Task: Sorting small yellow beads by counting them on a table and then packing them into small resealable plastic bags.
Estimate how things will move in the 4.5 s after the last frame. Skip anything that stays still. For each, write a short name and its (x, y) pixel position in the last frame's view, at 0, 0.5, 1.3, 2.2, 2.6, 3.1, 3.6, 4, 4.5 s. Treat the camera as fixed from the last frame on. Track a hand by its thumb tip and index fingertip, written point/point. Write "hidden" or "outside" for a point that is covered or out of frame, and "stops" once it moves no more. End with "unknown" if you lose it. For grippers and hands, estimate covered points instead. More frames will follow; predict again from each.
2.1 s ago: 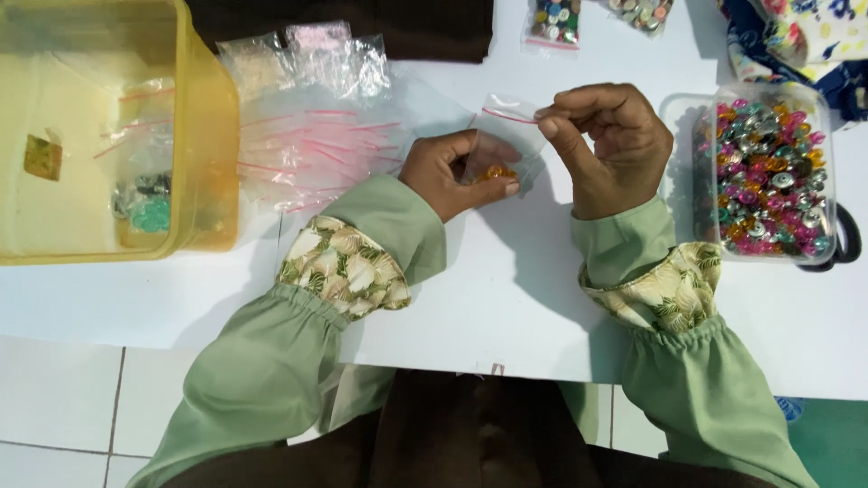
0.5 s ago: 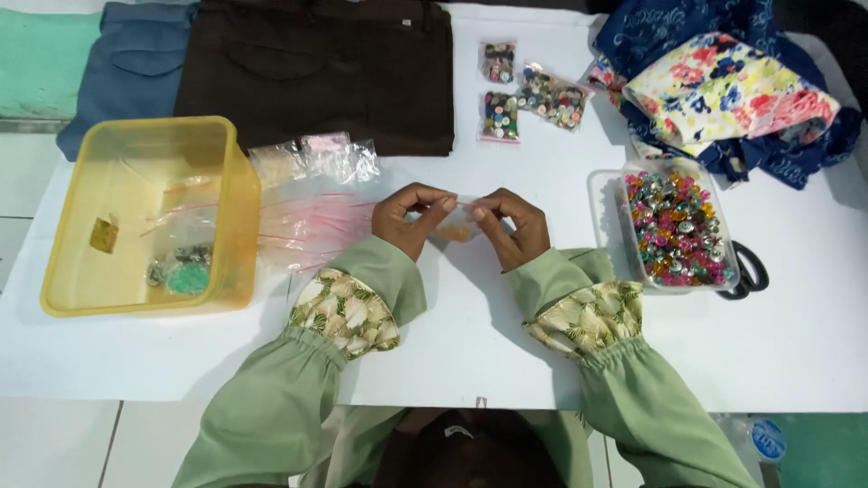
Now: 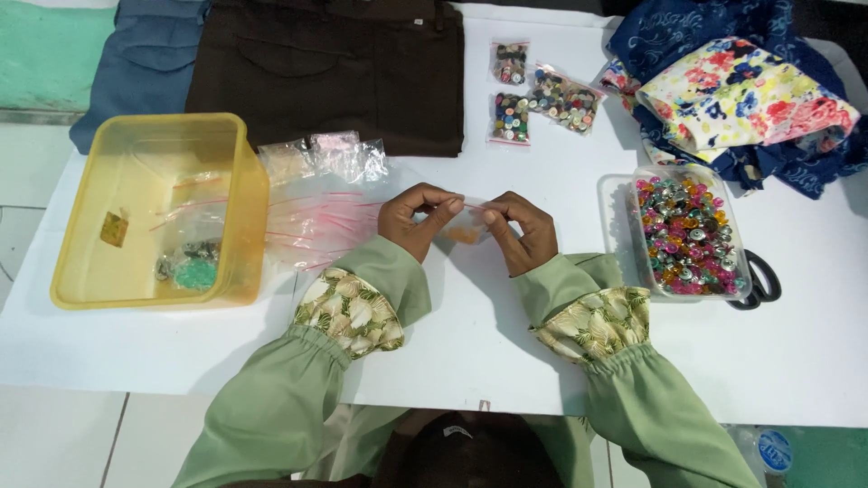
small resealable bag of yellow beads: (467, 222) (469, 224) (471, 224) (469, 223) (489, 196) (483, 186) (473, 185) (478, 187) (484, 181)
left hand: (462, 201)/(460, 200) (460, 201)/(462, 202) (463, 208)/(460, 199) (456, 201)/(454, 193) (478, 229)/(459, 176) (481, 225)/(477, 187) (466, 211)/(467, 174) (473, 217)/(467, 189) (469, 214)/(462, 190)
right hand: (486, 207)/(476, 212) (487, 206)/(476, 215) (490, 206)/(480, 217) (469, 224)/(469, 220) (489, 204)/(484, 202) (483, 207)/(484, 188) (476, 211)/(484, 194) (476, 210)/(480, 201) (483, 206)/(485, 200)

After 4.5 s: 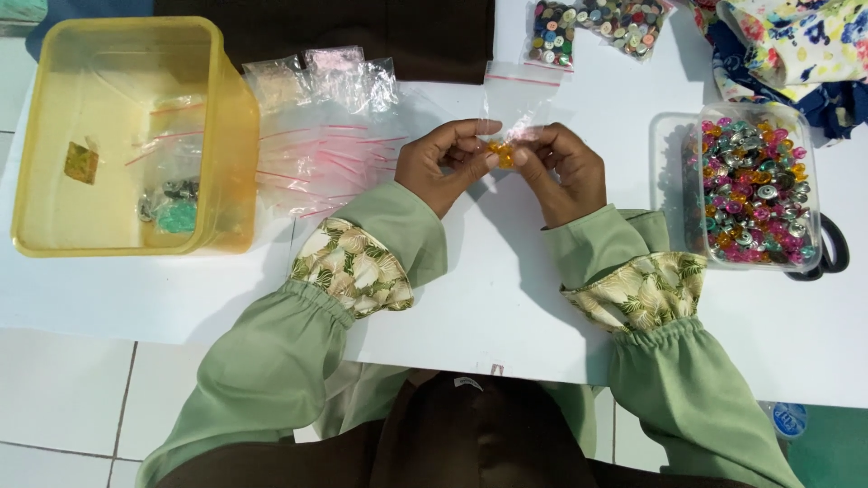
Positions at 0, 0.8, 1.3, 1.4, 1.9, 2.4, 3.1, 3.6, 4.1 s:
small resealable bag of yellow beads: (515, 115) (218, 116) (179, 163) stops
left hand: (496, 157)/(489, 127) (149, 180)/(39, 102) (146, 188)/(131, 150) (156, 181)/(115, 135) (559, 193)/(586, 149) (688, 148)/(704, 159) (735, 165)/(765, 154) (763, 156)/(784, 146) (739, 241)/(758, 241)
right hand: (514, 148)/(516, 140) (197, 128)/(210, 129) (176, 166)/(156, 112) (203, 190)/(191, 118) (567, 226)/(571, 176) (759, 182)/(752, 160) (791, 172)/(792, 160) (792, 174)/(802, 156) (808, 205)/(816, 187)

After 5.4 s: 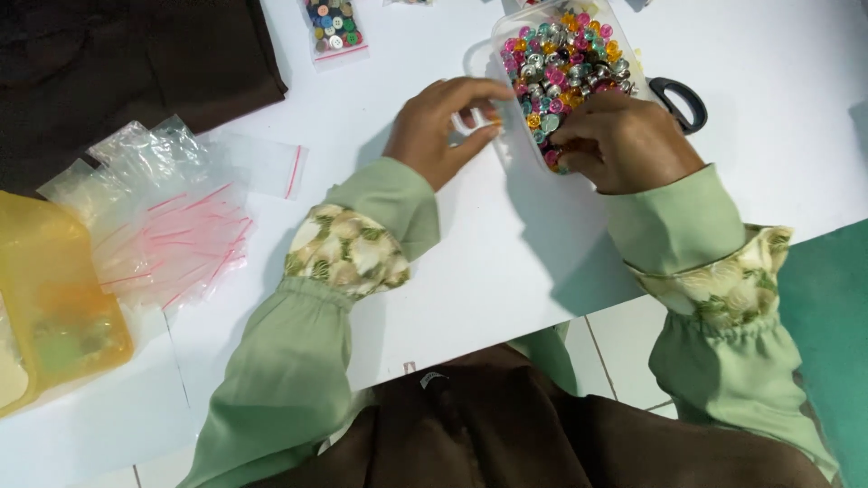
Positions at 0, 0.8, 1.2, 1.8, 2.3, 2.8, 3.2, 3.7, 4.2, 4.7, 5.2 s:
bunch of loose yellow beads: hidden (401, 154) (390, 160) (392, 154) (391, 162) (386, 168) (382, 166) stops
left hand: (495, 127)/(510, 100) (390, 163)/(401, 138) (381, 172)/(387, 140) (377, 168)/(364, 101) (381, 171)/(366, 104) (382, 171)/(372, 115) (387, 179)/(374, 120) (515, 131)/(533, 95) (529, 111)/(526, 123) (531, 104)/(536, 97) (340, 157)/(346, 144)
right hand: (566, 157)/(554, 138) (557, 153)/(546, 142) (447, 153)/(436, 147) (379, 157)/(357, 124) (387, 162)/(360, 127) (375, 159)/(354, 142) (385, 160)/(366, 134) (574, 104)/(554, 90) (589, 97)/(562, 96) (592, 85)/(573, 76) (391, 147)/(372, 145)

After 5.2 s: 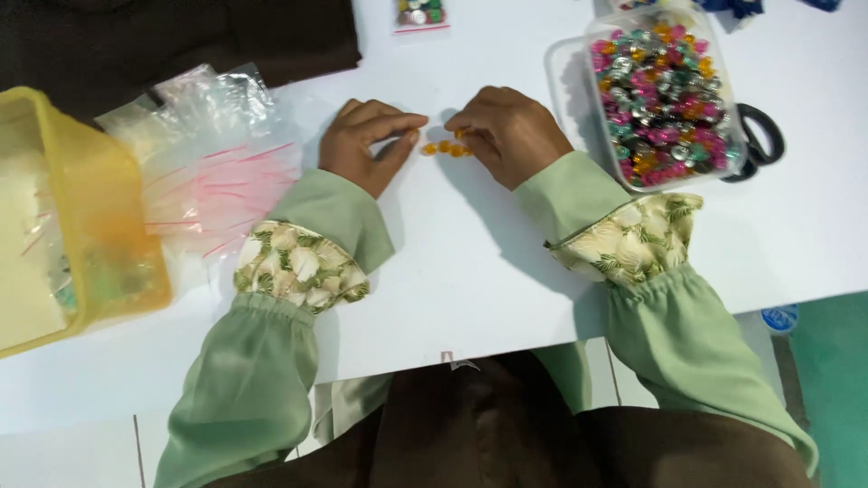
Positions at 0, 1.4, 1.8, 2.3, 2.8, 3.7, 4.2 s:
left hand: (416, 133)/(426, 121) (527, 151)/(540, 116) (625, 130)/(655, 110) (636, 130)/(669, 112) (411, 113)/(426, 77) (433, 177)/(434, 115) (426, 166)/(433, 119)
right hand: (467, 131)/(449, 126) (650, 152)/(638, 150) (645, 157)/(635, 140) (666, 148)/(669, 130) (489, 137)/(480, 122) (459, 127)/(438, 127) (475, 127)/(460, 120)

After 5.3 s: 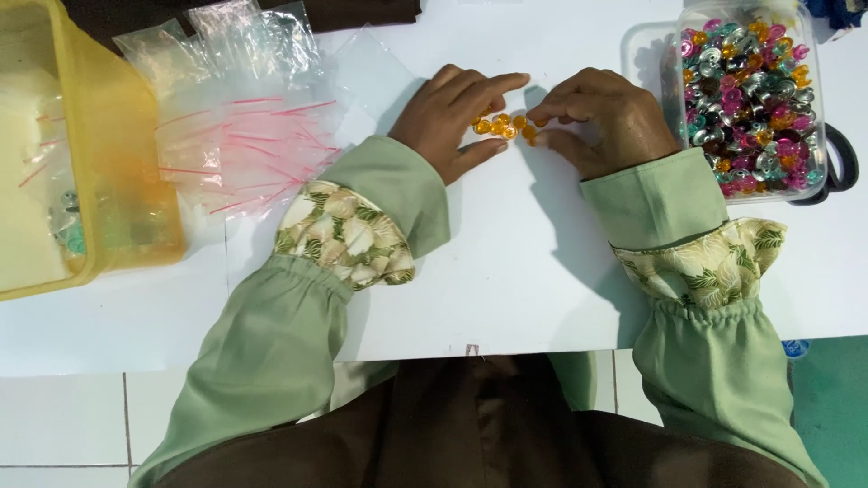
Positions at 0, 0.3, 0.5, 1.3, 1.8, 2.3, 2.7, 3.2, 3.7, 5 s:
bunch of loose yellow beads: (506, 126) (500, 125) (502, 125) (501, 126) (504, 126) (507, 125) (502, 128) (507, 127) (494, 126) (484, 125)
left hand: (504, 140)/(525, 82) (465, 144)/(474, 75) (455, 140)/(463, 78) (456, 140)/(465, 82) (457, 140)/(466, 89) stops
right hand: (537, 133)/(531, 112) (529, 137)/(532, 119) (540, 133)/(540, 115) (542, 123)/(541, 115) (536, 140)/(541, 115) (531, 136)/(534, 98) (517, 131)/(510, 111) (522, 129)/(523, 100) (502, 131)/(496, 115) (486, 132)/(480, 123)

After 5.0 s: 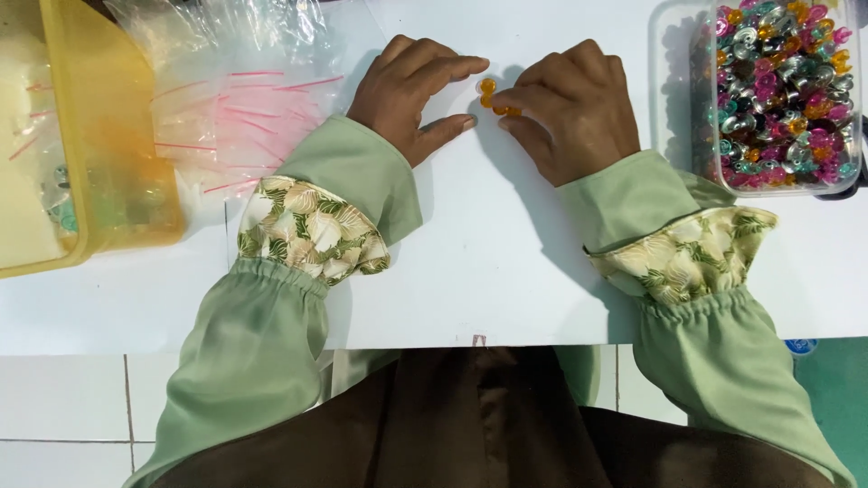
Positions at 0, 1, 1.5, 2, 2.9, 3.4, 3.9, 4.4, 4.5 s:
bunch of loose yellow beads: (500, 104) (549, 97) (548, 97) (550, 96) (541, 96) stops
left hand: (469, 121)/(483, 68) (471, 116)/(486, 72) (472, 115)/(487, 70) (471, 117)/(488, 73) (540, 105)/(566, 56) (691, 174)/(743, 146) (689, 153)/(686, 183) (594, 131)/(602, 105) (528, 109)/(539, 57)
right hand: (502, 112)/(498, 102) (597, 73)/(589, 54) (566, 103)/(575, 89) (571, 97)/(581, 79) (578, 107)/(566, 105) (849, 38)/(801, 26) (792, 37)/(757, 28) (627, 41)/(611, 40) (577, 78)/(560, 47)

